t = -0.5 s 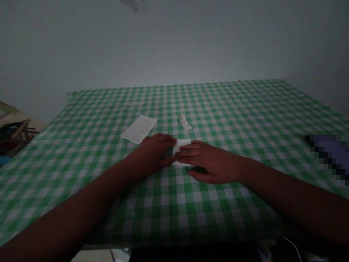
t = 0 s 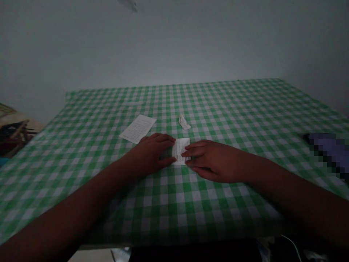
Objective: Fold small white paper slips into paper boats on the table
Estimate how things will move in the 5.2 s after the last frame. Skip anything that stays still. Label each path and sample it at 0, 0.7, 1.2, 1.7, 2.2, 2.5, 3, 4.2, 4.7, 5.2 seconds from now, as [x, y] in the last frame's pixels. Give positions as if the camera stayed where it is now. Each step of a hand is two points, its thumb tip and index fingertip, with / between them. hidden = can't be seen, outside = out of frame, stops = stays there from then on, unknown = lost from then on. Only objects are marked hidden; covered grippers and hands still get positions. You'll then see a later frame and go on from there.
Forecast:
left hand: [174, 160]/[177, 146] [175, 160]/[177, 146] [175, 160]/[177, 146] [174, 161]/[177, 146] [174, 163]/[179, 148] [174, 163]/[179, 148] [174, 163]/[179, 147] [174, 159]/[183, 148] [175, 163]/[186, 160] [182, 164]/[185, 159]
right hand: [194, 171]/[187, 169] [199, 157]/[198, 157] [197, 154]/[190, 152] [193, 147]/[190, 145] [191, 144]/[194, 144] [192, 142]/[195, 142] [193, 170]/[202, 167] [192, 166]/[196, 164] [192, 144]/[194, 147] [192, 157]/[196, 157]

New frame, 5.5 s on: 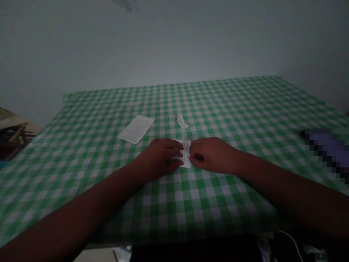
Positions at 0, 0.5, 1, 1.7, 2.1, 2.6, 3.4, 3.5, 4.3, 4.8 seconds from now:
right hand: [192, 159]/[196, 160] [191, 162]/[197, 164] [190, 146]/[195, 149] [188, 155]/[190, 149] [190, 167]/[190, 153] [191, 150]/[193, 145] [191, 157]/[196, 153] [190, 161]/[196, 156] [192, 164]/[197, 161] [192, 159]/[198, 157]

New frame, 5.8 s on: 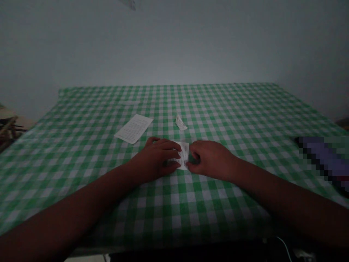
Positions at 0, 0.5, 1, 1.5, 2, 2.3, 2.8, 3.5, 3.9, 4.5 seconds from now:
right hand: [189, 165]/[197, 162] [190, 165]/[198, 162] [190, 153]/[199, 153] [190, 144]/[200, 145] [191, 144]/[200, 145] [190, 147]/[200, 148] [191, 143]/[200, 145] [189, 152]/[199, 155] [190, 155]/[199, 158] [190, 160]/[200, 161]

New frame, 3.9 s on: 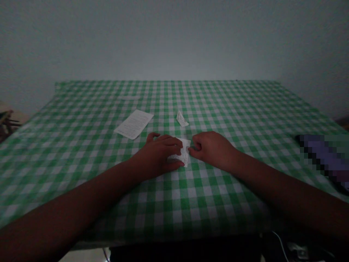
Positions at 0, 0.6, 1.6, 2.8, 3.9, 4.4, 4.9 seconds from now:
right hand: [191, 152]/[200, 154] [191, 156]/[201, 158] [190, 162]/[201, 163] [192, 165]/[200, 165] [192, 157]/[202, 157] [192, 148]/[203, 149] [193, 140]/[202, 142]

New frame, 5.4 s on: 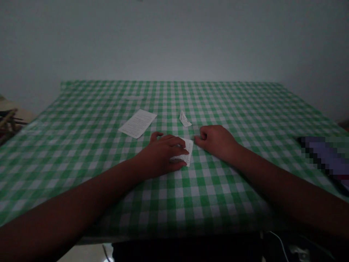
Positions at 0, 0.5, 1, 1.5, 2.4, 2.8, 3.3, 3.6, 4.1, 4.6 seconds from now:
white printed paper slip: [182, 152] [185, 157] [184, 157] [186, 159] [183, 160] [182, 161] [182, 161] [182, 161] [183, 159] [185, 158]
left hand: [183, 165]/[187, 156] [175, 152]/[182, 149] [178, 164]/[192, 156] [183, 168]/[191, 155] [179, 157]/[184, 156] [178, 157]/[185, 147] [177, 157]/[184, 157] [170, 156]/[173, 155] [169, 155]/[166, 156] [174, 159]/[181, 156]
right hand: [196, 138]/[205, 141] [200, 143]/[198, 143] [200, 145]/[199, 143] [196, 153]/[194, 156] [196, 156]/[193, 153] [190, 161]/[190, 154] [190, 158]/[189, 154] [196, 161]/[193, 157] [198, 163]/[201, 161] [202, 159]/[198, 159]

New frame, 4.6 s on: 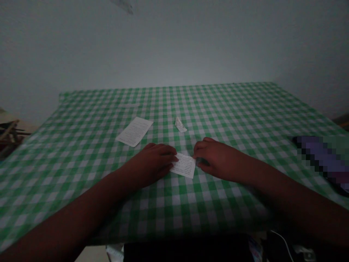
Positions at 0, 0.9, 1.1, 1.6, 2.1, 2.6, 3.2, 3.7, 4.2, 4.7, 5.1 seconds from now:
left hand: [171, 166]/[178, 163] [181, 174]/[178, 164] [179, 169]/[178, 163] [178, 166]/[179, 163] [173, 163]/[177, 165] [172, 168]/[185, 167] [172, 179]/[181, 169] [169, 187]/[184, 176] [178, 187]/[190, 166] [167, 173]/[176, 168] [165, 172]/[172, 170]
right hand: [199, 164]/[195, 164] [190, 165]/[191, 161] [192, 167]/[185, 157] [193, 164]/[187, 159] [193, 162]/[190, 163] [191, 164]/[188, 163] [186, 164]/[182, 158] [188, 165]/[186, 163] [193, 175]/[185, 169] [191, 181]/[180, 169] [190, 184]/[177, 169]

